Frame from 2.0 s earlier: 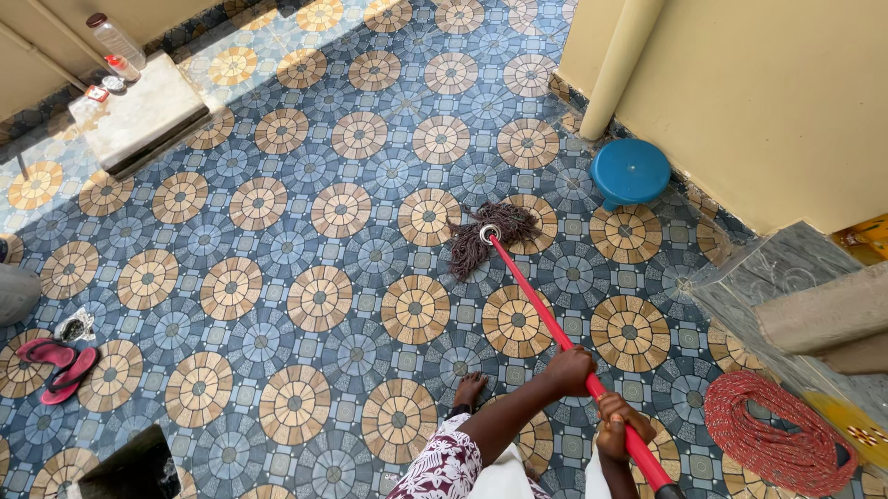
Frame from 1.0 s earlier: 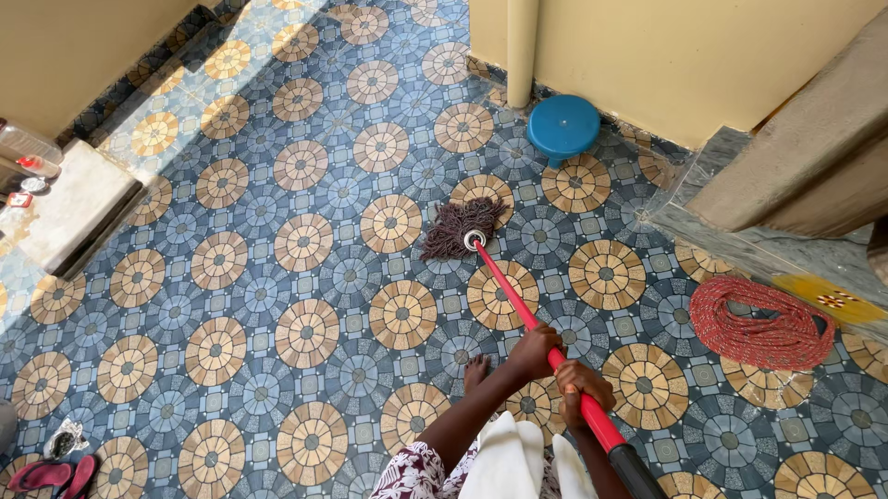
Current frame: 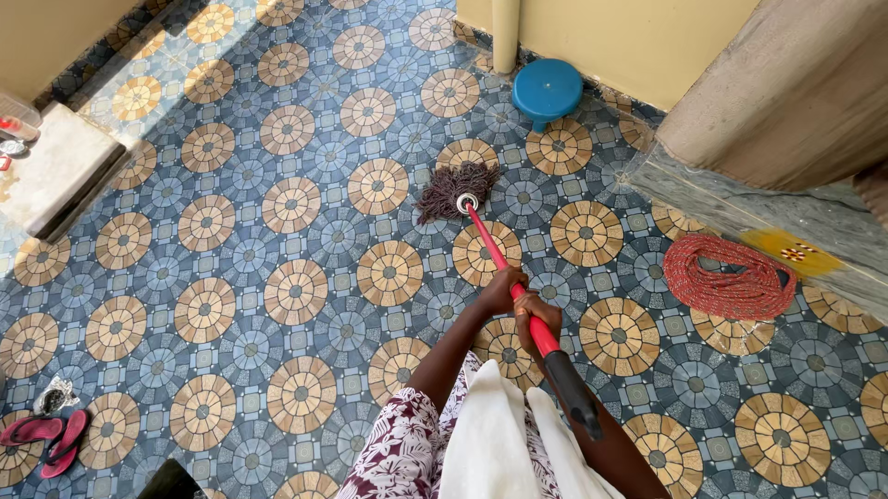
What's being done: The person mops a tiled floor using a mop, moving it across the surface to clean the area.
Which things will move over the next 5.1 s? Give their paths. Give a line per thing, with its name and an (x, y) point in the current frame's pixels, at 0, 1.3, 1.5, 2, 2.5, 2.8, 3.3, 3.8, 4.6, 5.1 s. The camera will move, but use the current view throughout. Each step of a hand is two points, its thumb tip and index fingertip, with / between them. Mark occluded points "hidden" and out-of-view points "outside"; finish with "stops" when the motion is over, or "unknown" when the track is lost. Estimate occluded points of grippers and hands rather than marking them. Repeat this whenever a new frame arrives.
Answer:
red-handled string mop: (501, 261) (493, 347) (491, 351) (488, 349) (541, 396) (543, 385) (570, 345) (621, 428) (629, 441) (679, 468)
left hand: (526, 298)/(521, 291) (524, 382)/(521, 370) (521, 384)/(524, 368) (519, 397)/(516, 388) (568, 442)/(563, 427) (566, 427)/(556, 417) (604, 391)/(590, 380) (662, 474)/(649, 460) (645, 469)/(632, 467) outside/(691, 495)
right hand: (520, 308)/(521, 314) (505, 417)/(505, 408) (510, 411)/(510, 402) (500, 428)/(501, 423) (556, 490)/(559, 481) (546, 472)/(550, 466) (588, 424)/(589, 417) outside outside outside

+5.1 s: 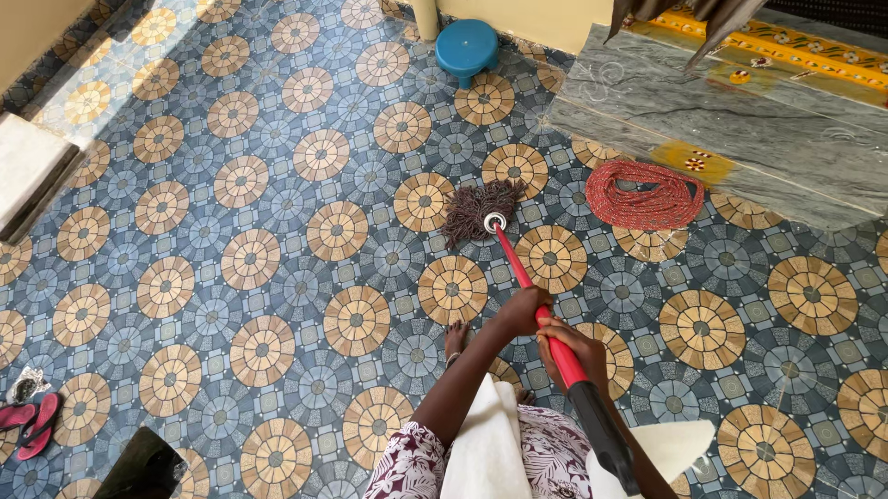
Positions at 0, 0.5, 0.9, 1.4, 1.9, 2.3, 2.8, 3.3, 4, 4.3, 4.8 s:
red-handled string mop: (522, 276) (523, 286) (530, 303) (515, 284) (518, 283) (498, 272) (508, 273) (500, 248) (496, 252) (477, 243) (489, 255)
left hand: (550, 323)/(547, 311) (546, 331)/(546, 318) (554, 360)/(561, 346) (543, 359)/(545, 348) (541, 333)/(544, 318) (518, 322)/(515, 315) (534, 328)/(532, 318) (529, 300)/(530, 290) (531, 313)/(529, 303) (501, 296)/(501, 289) (525, 312)/(520, 303)
right hand: (541, 340)/(544, 328) (543, 344)/(545, 335) (566, 383)/(567, 373) (560, 379)/(556, 377) (548, 350)/(542, 348) (512, 347)/(510, 343) (533, 346)/(528, 341) (521, 320)/(518, 316) (525, 332)/(519, 328) (489, 322)/(487, 319) (511, 333)/(506, 329)

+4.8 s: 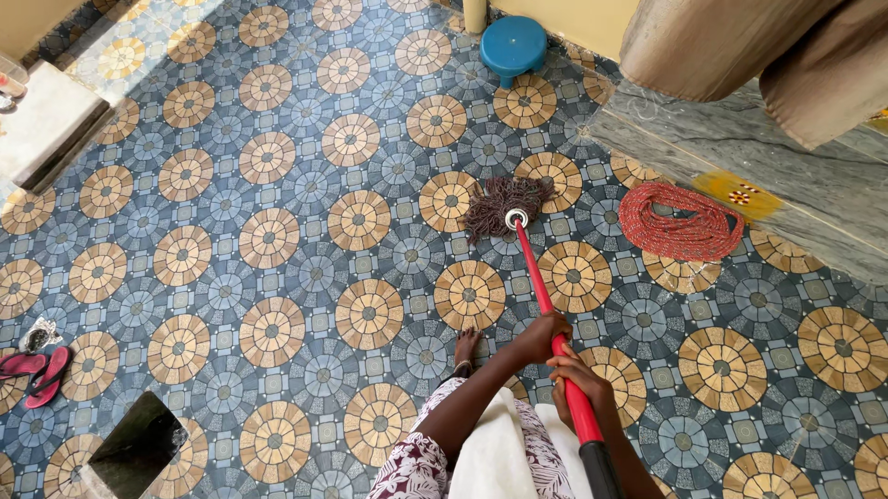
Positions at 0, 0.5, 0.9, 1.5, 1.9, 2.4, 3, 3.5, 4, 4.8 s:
red-handled string mop: (540, 290) (540, 254) (541, 264) (512, 248) (531, 312) (558, 349) (562, 315) (557, 287) (559, 255) (546, 253)
left hand: (566, 352)/(562, 341) (559, 306)/(556, 298) (567, 344)/(572, 332) (524, 312)/(530, 307) (560, 382)/(557, 362) (581, 421)/(571, 403) (571, 378)/(571, 366) (567, 338)/(572, 328) (577, 298)/(585, 289) (555, 297)/(558, 290)
right hand: (559, 381)/(555, 377) (545, 329)/(543, 324) (566, 357)/(559, 348) (507, 335)/(504, 330) (529, 413)/(540, 388) (591, 483)/(593, 485) (575, 415)/(572, 422) (560, 343)/(562, 335) (562, 307)/(563, 299) (542, 311)/(543, 302)

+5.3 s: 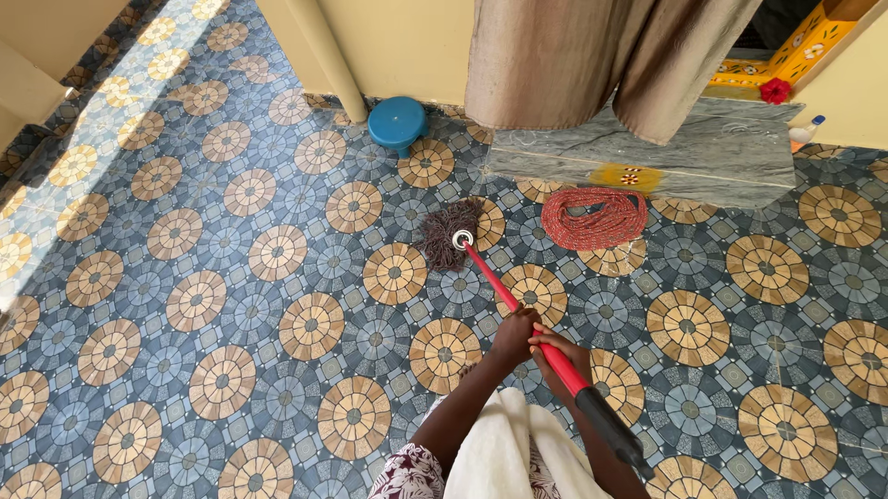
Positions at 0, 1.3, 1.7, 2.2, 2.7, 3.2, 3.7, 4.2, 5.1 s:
red-handled string mop: (506, 297) (511, 312) (491, 310) (512, 341) (503, 328) (507, 283) (505, 268) (545, 299) (580, 310)
left hand: (536, 340)/(536, 329) (555, 359)/(552, 345) (528, 357)/(524, 347) (548, 389)/(545, 374) (533, 370)/(532, 358) (549, 326)/(546, 317) (547, 308)/(544, 299) (607, 349)/(601, 335) (646, 351)/(639, 341)
right hand: (535, 350)/(533, 341) (548, 365)/(548, 356) (518, 372)/(516, 365) (548, 404)/(546, 393) (529, 387)/(528, 379) (549, 338)/(546, 329) (545, 321)/(544, 313) (616, 362)/(613, 351) (671, 363)/(666, 353)

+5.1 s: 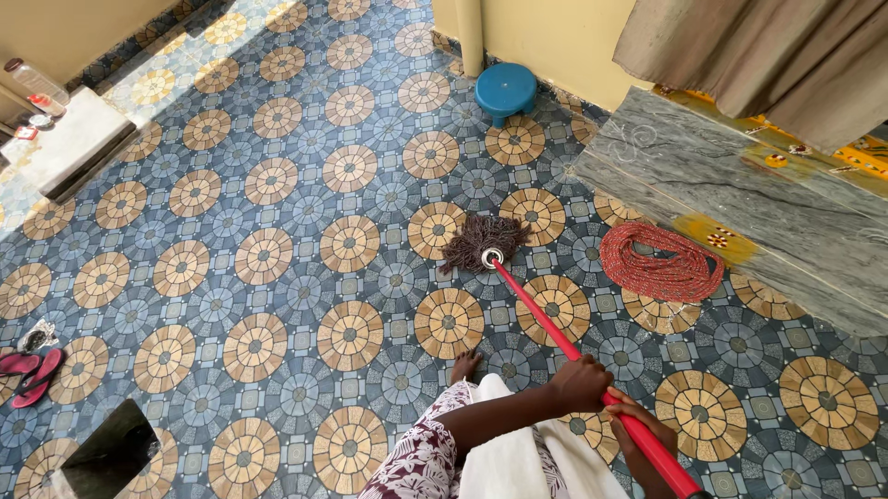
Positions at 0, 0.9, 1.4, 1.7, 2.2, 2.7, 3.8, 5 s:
red-handled string mop: (552, 331) (496, 272) (486, 254) (494, 261) (471, 245) (498, 261) (526, 272) (475, 218)
left hand: (602, 399)/(600, 386) (528, 308)/(524, 305) (517, 299)/(514, 296) (525, 304)/(523, 296) (501, 286)/(498, 281) (536, 306)/(535, 294) (587, 320)/(577, 319) (529, 256)/(522, 252)
right hand: (613, 417)/(613, 405) (512, 322)/(512, 313) (503, 322)/(501, 313) (516, 308)/(513, 299) (490, 304)/(488, 295) (528, 301)/(526, 293) (588, 317)/(590, 312) (531, 258)/(529, 251)

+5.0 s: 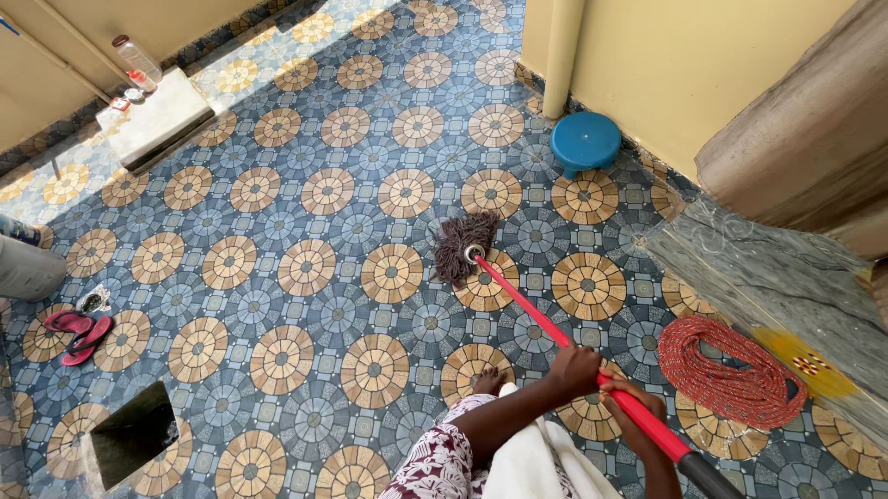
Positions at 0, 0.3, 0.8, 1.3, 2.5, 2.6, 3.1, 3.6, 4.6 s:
red-handled string mop: (544, 322) (543, 334) (487, 275) (536, 316) (490, 274) (503, 282) (576, 351) (528, 314) (507, 291)
left hand: (598, 380)/(591, 372) (602, 395)/(594, 390) (523, 313)/(521, 310) (592, 371)/(586, 365) (539, 326)/(534, 317) (554, 339)/(549, 328) (634, 414)/(633, 405) (578, 375)/(579, 363) (537, 323)/(537, 318)
right hand: (603, 399)/(603, 388) (610, 412)/(612, 405) (519, 330)/(519, 323) (593, 387)/(594, 374) (533, 347)/(533, 337) (551, 358)/(551, 347) (653, 432)/(653, 424) (584, 391)/(586, 383) (530, 341)/(533, 333)

